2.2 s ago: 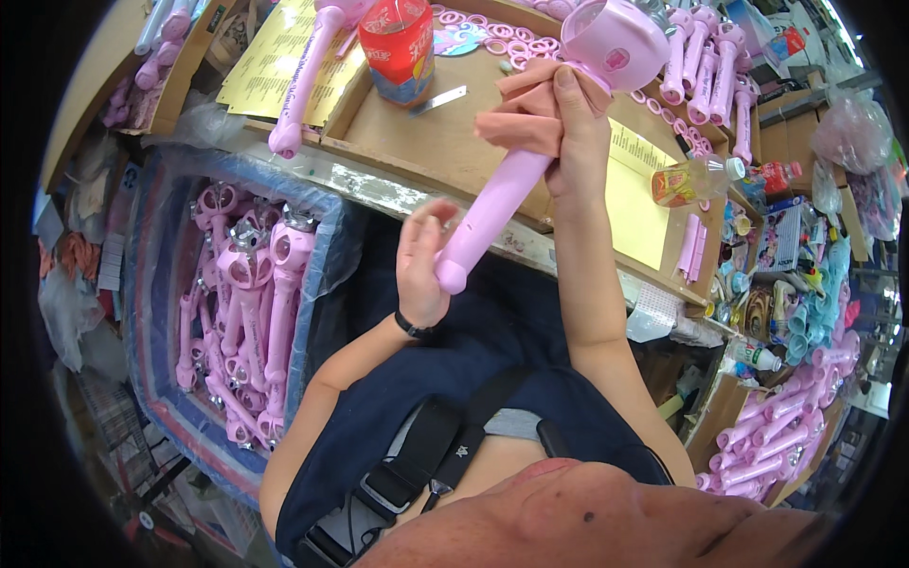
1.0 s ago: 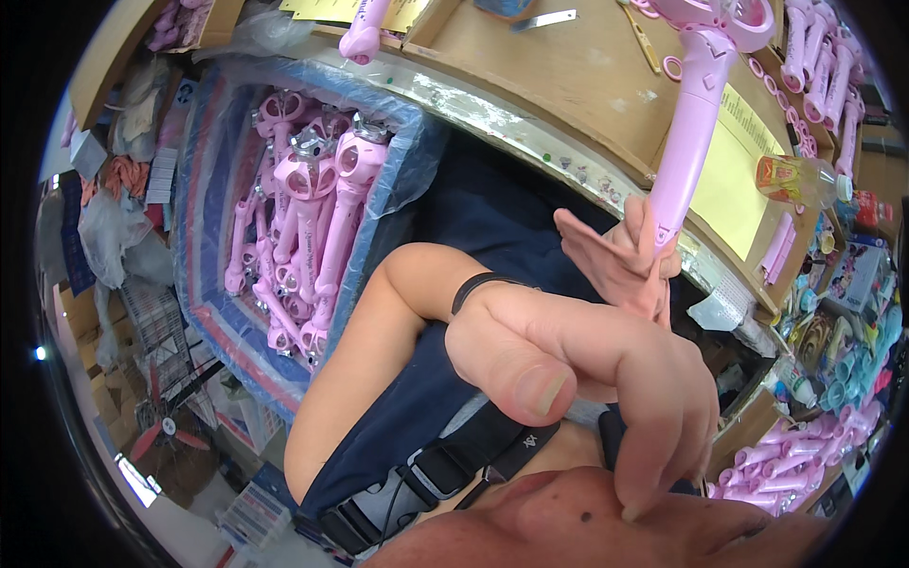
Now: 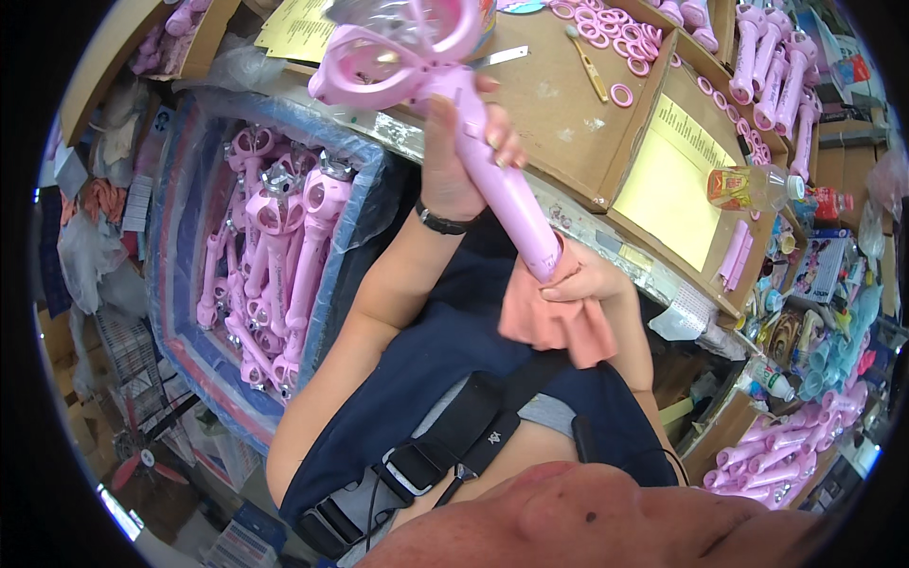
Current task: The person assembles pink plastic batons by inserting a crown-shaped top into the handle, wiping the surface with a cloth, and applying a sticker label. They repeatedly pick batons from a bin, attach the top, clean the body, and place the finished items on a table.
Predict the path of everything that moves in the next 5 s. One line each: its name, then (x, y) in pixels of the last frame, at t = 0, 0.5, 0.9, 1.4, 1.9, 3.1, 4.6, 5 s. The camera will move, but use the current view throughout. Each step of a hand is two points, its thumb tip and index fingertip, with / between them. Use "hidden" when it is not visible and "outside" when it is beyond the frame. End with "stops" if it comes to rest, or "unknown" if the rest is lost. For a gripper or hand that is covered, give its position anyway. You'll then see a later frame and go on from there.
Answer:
pink toy wand with silver crown: (476, 149) (414, 129) (433, 157) (516, 177) (517, 146) (551, 230) (412, 172) (480, 187)
salmon-colored cloth: (554, 310) (545, 235) (584, 222) (607, 135) (555, 149) (636, 217) (595, 132) (595, 132)
flat metal blade: (500, 57) (500, 57) (500, 57) (500, 57) (500, 57) (500, 57) (492, 58) (498, 77)
left hand: (407, 102)/(490, 84) (350, 94)/(408, 82) (401, 108)/(460, 114) (527, 193)/(486, 115) (521, 212)/(485, 129) (554, 252)/(521, 152) (363, 135)/(435, 130) (475, 222)/(488, 189)
right hand: (543, 294)/(524, 256) (586, 219)/(551, 204) (637, 214)/(598, 185) (603, 125)/(617, 86) (535, 123)/(557, 73) (643, 212)/(622, 100) (510, 76)/(511, 61) (518, 73)/(528, 60)

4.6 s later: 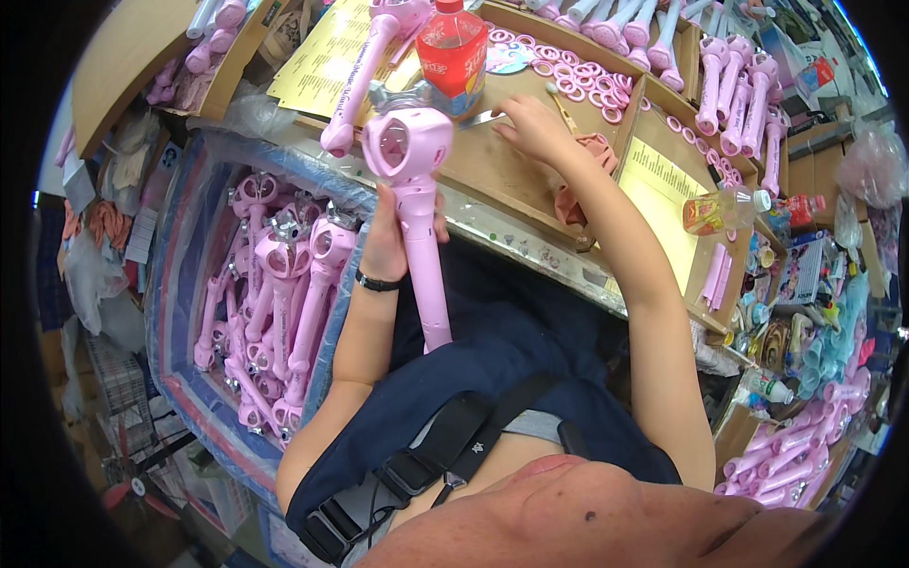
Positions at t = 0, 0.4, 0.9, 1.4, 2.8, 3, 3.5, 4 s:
pink toy wand with silver crown: (416, 220) (476, 233) (468, 224) (482, 243) stops
flat metal blade: (483, 116) (491, 134) (503, 163) (519, 201) (511, 201) (510, 200) (554, 185) (523, 188)
left hand: (373, 186)/(436, 183) (474, 264)/(483, 235) (473, 261)/(467, 209) (475, 258)/(492, 226) (478, 259)/(492, 228) (479, 259)/(493, 229) (483, 263)/(492, 227) (486, 273)/(487, 219)
right hand: (498, 132)/(498, 118) (505, 129)/(513, 116) (535, 126)/(537, 121) (551, 235)/(552, 220) (531, 242)/(529, 226) (531, 239)/(528, 223) (567, 224)/(571, 209) (542, 223)/(540, 209)

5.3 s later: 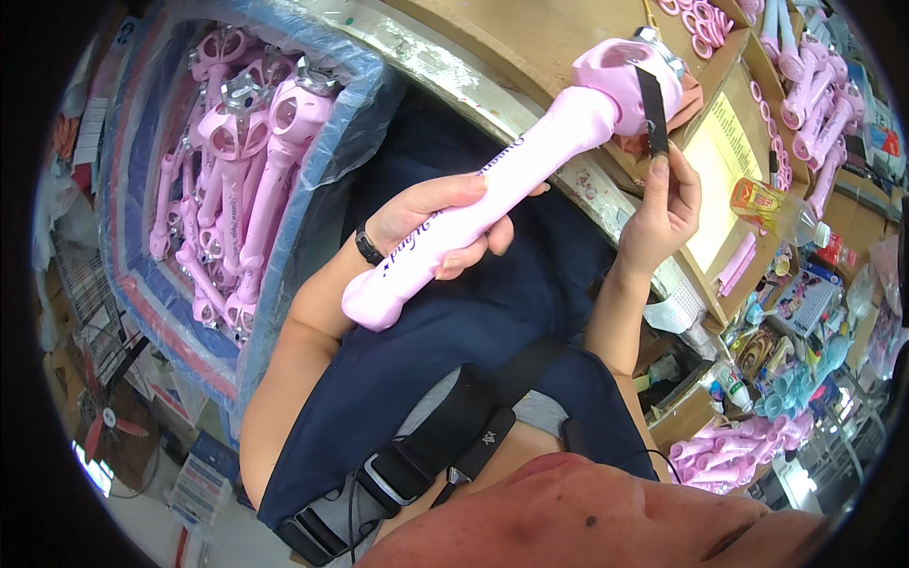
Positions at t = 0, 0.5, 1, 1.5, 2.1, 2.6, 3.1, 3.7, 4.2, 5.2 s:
pink toy wand with silver crown: (525, 163) (531, 125) (524, 125) (518, 116) (524, 109) (548, 122) (520, 103) (518, 112) (505, 102) (509, 126)
flat metal blade: (653, 111) (696, 121) (705, 123) (715, 139) (707, 127) (625, 64) (508, 8) stops
left hand: (484, 172)/(534, 183) (499, 125)/(530, 120) (487, 112)/(536, 134) (477, 106)/(530, 129) (479, 106)/(528, 132) (539, 200)/(529, 115) (479, 136)/(522, 129) (469, 138)/(525, 138) (457, 137)/(519, 129) (469, 154)/(532, 144)
right hand: (654, 160)/(663, 145) (684, 170)/(697, 153) (692, 171)/(703, 153) (703, 177)/(714, 157) (693, 176)/(705, 156) (641, 125)/(656, 105) (629, 169)/(628, 155) (544, 219)/(548, 207) (650, 319)/(659, 318) (668, 309)/(674, 305)

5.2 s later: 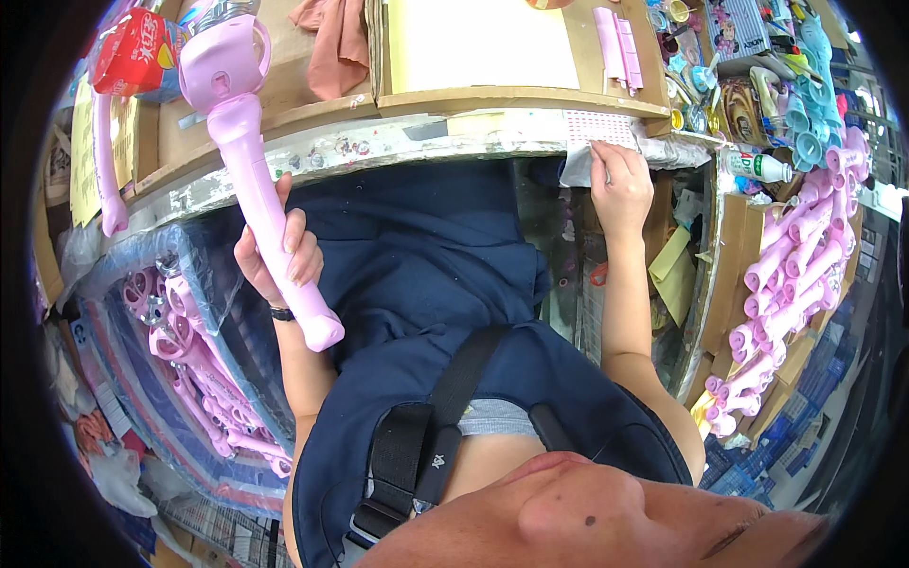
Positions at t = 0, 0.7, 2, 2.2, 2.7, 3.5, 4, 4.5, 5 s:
pink toy wand with silver crown: (253, 185) (262, 182) (281, 180) (284, 176) (281, 168) (309, 168) (306, 161) (298, 157) (237, 171)
tiny sticker: hidden hidden hidden (608, 140) (476, 161) (280, 151) (279, 160) hidden hidden
left hand: (244, 231)/(289, 171) (248, 230)/(298, 174) (256, 207)/(314, 172) (256, 205)/(319, 170) (261, 202)/(321, 170) (277, 206)/(342, 178) (279, 203)/(341, 186) (276, 204)/(329, 195) (249, 251)/(276, 187)
right hand: (598, 156)/(598, 147) (601, 155)/(601, 145) (611, 145)/(615, 141) (611, 143)/(616, 140) (480, 163)/(490, 157) (292, 152)/(278, 144) (301, 171)/(286, 154) (318, 199)/(292, 175) (342, 283)/(327, 212)

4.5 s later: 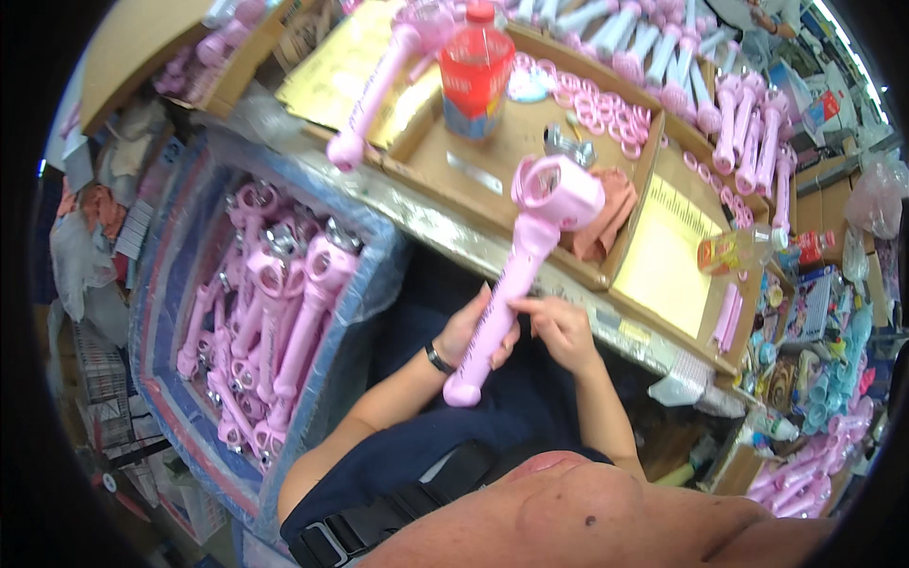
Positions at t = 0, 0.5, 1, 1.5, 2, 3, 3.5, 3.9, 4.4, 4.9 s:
pink toy wand with silver crown: (521, 270) (492, 245) (689, 310) (837, 480) hidden hidden hidden hidden hidden hidden
pink toy wand with silver crown: (271, 315) (271, 315) (271, 315) (271, 315) (271, 315) (274, 307) (195, 319) (264, 304) (343, 262) (361, 251)
salmon-colored cloth: (606, 213) (606, 213) (606, 213) (606, 213) (606, 213) (606, 213) (612, 155) (503, 51) (563, 118) (646, 119)
plastic bottle with red label: (474, 74) (474, 74) (474, 74) (474, 74) (474, 74) (474, 74) (474, 74) (477, 78) (583, 68) (637, 19)
left hand: (478, 284)/(524, 311) (488, 312)/(512, 282) (624, 390)/(660, 335) (535, 372)/(552, 353) (551, 371)/(559, 353) (268, 381)/(258, 354) (267, 388)/(253, 367) (333, 386)/(322, 360) (374, 362)/(366, 336) (384, 360)/(380, 332)
right hand: (525, 311)/(520, 281) (482, 372)/(505, 318) (632, 422)/(651, 404) (824, 472)/(821, 478) (849, 401)/(859, 401) (669, 280)/(666, 266) (643, 99)/(638, 102) outside (653, 71)/(643, 60) (716, 33)/(701, 23)

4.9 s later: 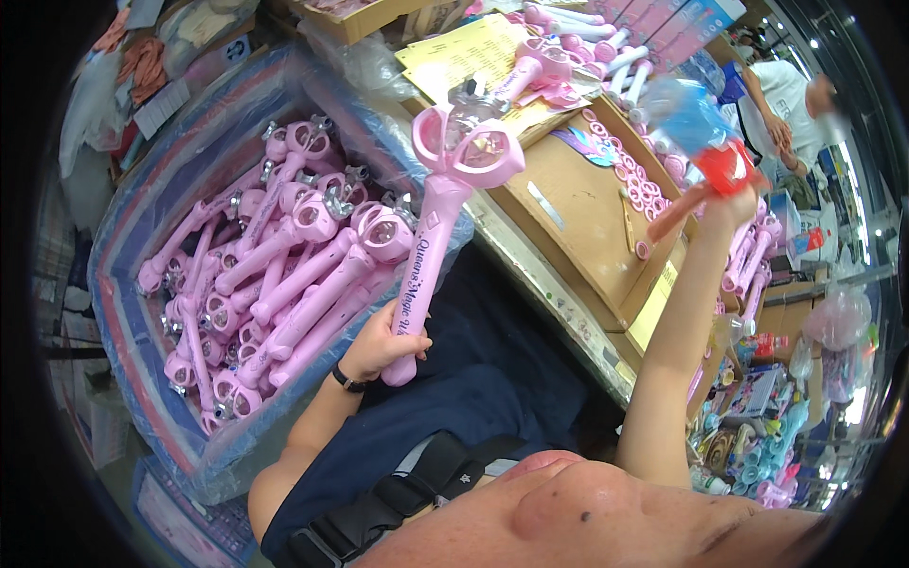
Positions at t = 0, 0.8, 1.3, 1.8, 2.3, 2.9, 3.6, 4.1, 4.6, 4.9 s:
pink toy wand with silver crown: (432, 234) (545, 264) (610, 295) (613, 310) (634, 333) (637, 286) (588, 271) (571, 270) (538, 272) (551, 277)
salmon-colored cloth: (679, 213) (557, 229) (643, 298) (601, 272) (614, 307) (556, 362) (534, 358) (532, 405) (565, 374) (527, 395)
plastic bottle with red label: (703, 138) (598, 140) stops
left hand: (429, 342)/(424, 315) (510, 360)/(520, 325) (543, 380)/(545, 343) (548, 385)/(554, 351) (550, 373)/(562, 358) (535, 290)/(558, 286) (623, 240)/(608, 227) (589, 222)/(585, 214) (496, 206)/(541, 198) (491, 191)/(550, 199)
right hand: (755, 171)/(747, 159) (557, 247)/(565, 207) (647, 294)/(644, 277) (652, 294)/(620, 267) (669, 312)/(660, 280) (571, 373)/(564, 337) (534, 364)/(565, 334) (572, 357)/(533, 362) (571, 367)/(582, 349) (568, 361)/(540, 356)

